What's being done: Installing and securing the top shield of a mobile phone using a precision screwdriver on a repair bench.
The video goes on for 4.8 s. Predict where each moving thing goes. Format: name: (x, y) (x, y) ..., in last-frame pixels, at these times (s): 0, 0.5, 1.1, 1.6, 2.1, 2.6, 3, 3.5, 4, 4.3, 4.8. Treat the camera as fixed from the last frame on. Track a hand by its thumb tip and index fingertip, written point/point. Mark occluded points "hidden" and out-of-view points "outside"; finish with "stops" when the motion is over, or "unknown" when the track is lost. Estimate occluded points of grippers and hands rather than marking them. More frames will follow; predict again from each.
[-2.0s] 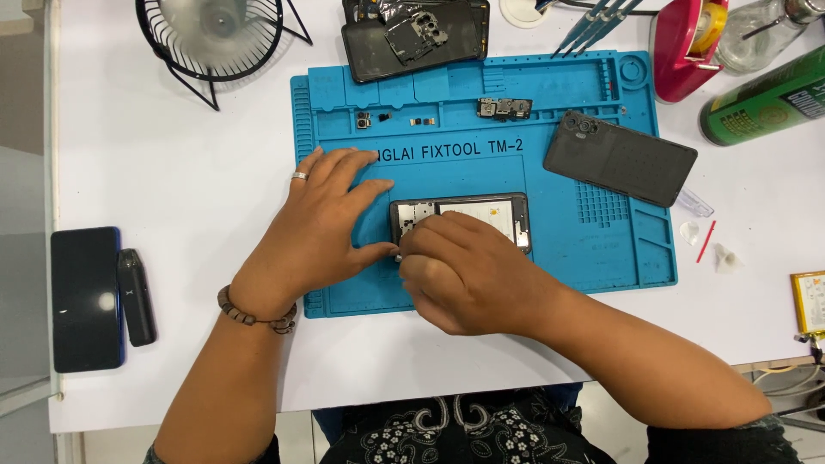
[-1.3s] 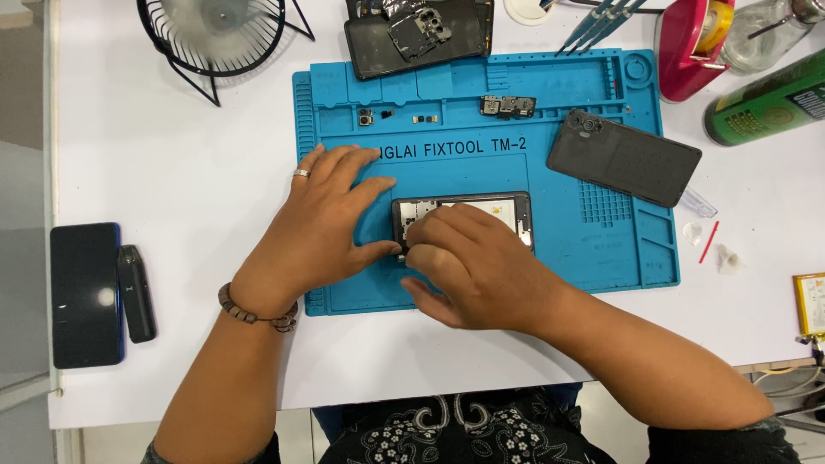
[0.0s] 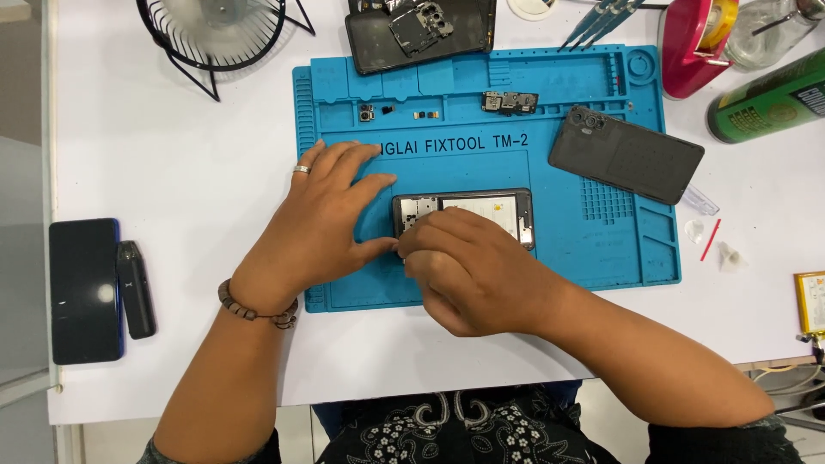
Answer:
left hand: (392, 245)/(392, 181) (394, 248)/(392, 181) (393, 250)/(389, 183) (393, 249)/(389, 183) (391, 240)/(389, 182) (389, 241)/(388, 181) (390, 241)/(388, 181) (390, 242)/(387, 182) (389, 241)/(387, 181) (390, 241)/(388, 181) (389, 229)/(392, 189)
right hand: (426, 267)/(416, 270) (421, 254)/(418, 264) (412, 251)/(424, 255) (408, 252)/(430, 252) (400, 261)/(437, 250) (402, 264)/(426, 248) (425, 248)/(428, 255) (422, 250)/(421, 252) (417, 247)/(429, 250) (397, 269)/(430, 248) (420, 244)/(438, 238)

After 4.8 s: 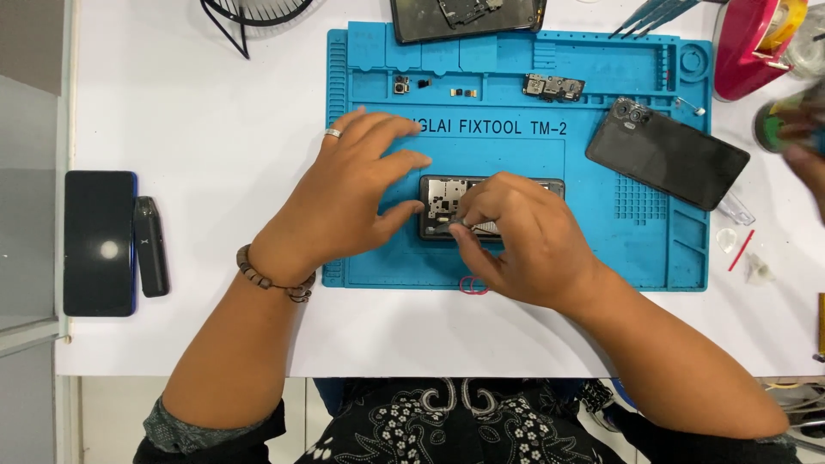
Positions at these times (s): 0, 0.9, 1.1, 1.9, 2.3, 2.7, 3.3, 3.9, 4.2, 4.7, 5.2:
dark gray precision screwdriver: (459, 224) (579, 146) (606, 146) (610, 158) (609, 158) (603, 162) (593, 170) (590, 171) (591, 168) (582, 174) (602, 167)
left hand: (417, 208)/(425, 167) (362, 152)/(366, 154) (374, 148)/(375, 152) (440, 247)/(469, 174) stops
right hand: (453, 226)/(474, 221) (575, 139)/(615, 120) (602, 140)/(636, 122) (602, 147)/(630, 136) (596, 147)/(619, 139) (589, 145)/(611, 153) (599, 179)/(590, 159) (588, 174)/(599, 162) (566, 175)/(591, 151) (608, 183)/(589, 169) (581, 156)/(616, 157)

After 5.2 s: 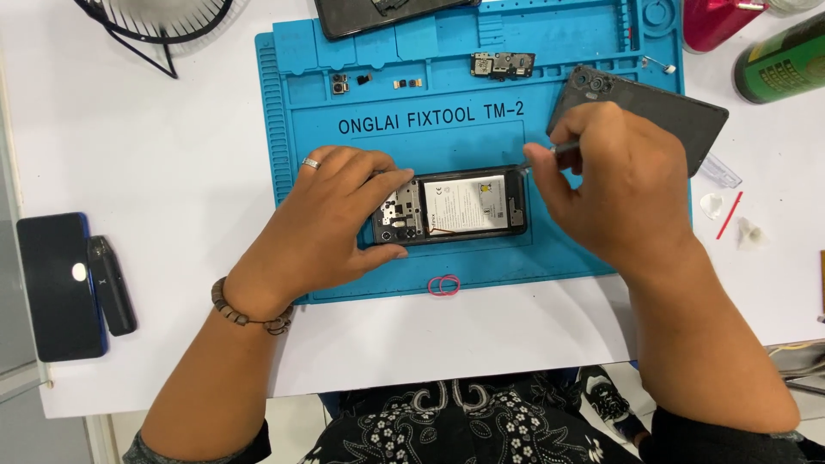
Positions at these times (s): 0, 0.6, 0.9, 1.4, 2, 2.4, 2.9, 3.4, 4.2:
right hand: (534, 142)/(569, 140) (521, 144)/(577, 130) (550, 168)/(551, 149) (527, 142)/(574, 140) (523, 153)/(577, 130) (560, 172)/(547, 151) (540, 153)/(560, 142) (522, 147)/(577, 130) (534, 147)/(570, 143)

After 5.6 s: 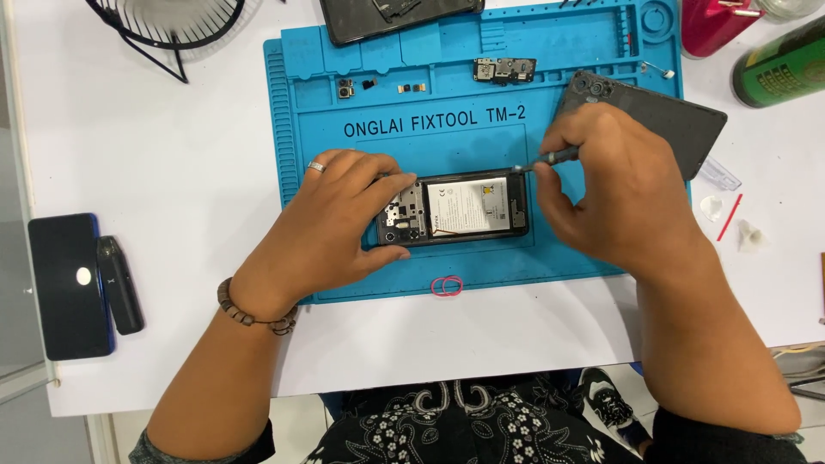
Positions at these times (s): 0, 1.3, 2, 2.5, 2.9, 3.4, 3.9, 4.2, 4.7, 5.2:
dark gray precision screwdriver: (550, 159) (553, 156) (574, 146) (496, 189) (585, 143) (574, 146) (567, 151) (558, 158) stops
left hand: (405, 259)/(414, 182) (407, 260)/(415, 184) (416, 246)/(412, 180) (426, 223)/(426, 225) (323, 161)/(325, 157) (320, 161)/(325, 160) (412, 253)/(407, 183) (407, 259)/(404, 176) stops
right hand: (545, 160)/(558, 146) (549, 162)/(558, 142) (566, 153)/(597, 123) (493, 196)/(525, 170) (579, 134)/(618, 118) (573, 138)/(595, 116) (537, 140)/(584, 132) (540, 152)/(570, 147) (536, 154)/(579, 127) (564, 165)/(569, 143)

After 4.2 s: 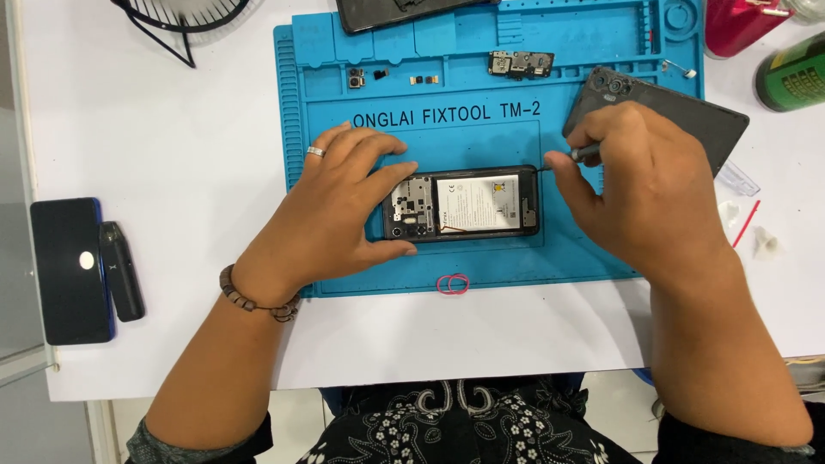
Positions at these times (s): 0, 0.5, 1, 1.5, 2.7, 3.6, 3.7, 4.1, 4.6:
dark gray precision screwdriver: (574, 156) (580, 151) (577, 155) (589, 143) hidden (594, 168) (601, 160) hidden hidden
left hand: (414, 255)/(414, 170) (412, 256)/(414, 171) (412, 257)/(416, 172) (414, 256)/(416, 170) (404, 256)/(415, 169) (399, 255)/(408, 170) stops
right hand: (555, 150)/(587, 145) (551, 152)/(598, 125) (579, 164)/(586, 141) (551, 133)/(612, 121) (611, 172)/(595, 157) (555, 162)/(598, 135) (561, 152)/(607, 135) (600, 169)/(585, 152) (605, 158)/(592, 149)

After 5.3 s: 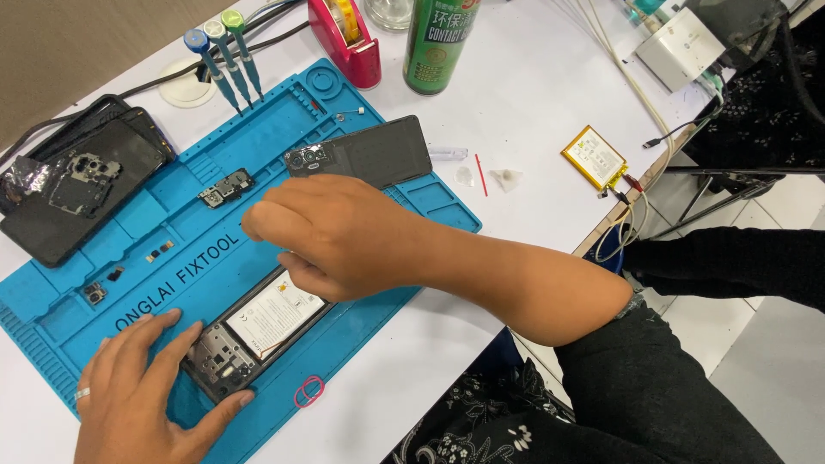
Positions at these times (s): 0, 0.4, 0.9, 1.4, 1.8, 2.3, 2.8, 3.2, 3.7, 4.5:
dark gray precision screwdriver: hidden hidden hidden hidden hidden hidden (292, 225) (291, 234) (290, 237) (285, 244)
right hand: (289, 243)/(267, 239) (280, 229)/(274, 234) (267, 233)/(284, 221) (261, 245)/(278, 219) (306, 238)/(269, 243) (289, 231)/(264, 237) (271, 235)/(283, 215) (279, 246)/(276, 221) (301, 242)/(275, 234) (287, 251)/(269, 241)

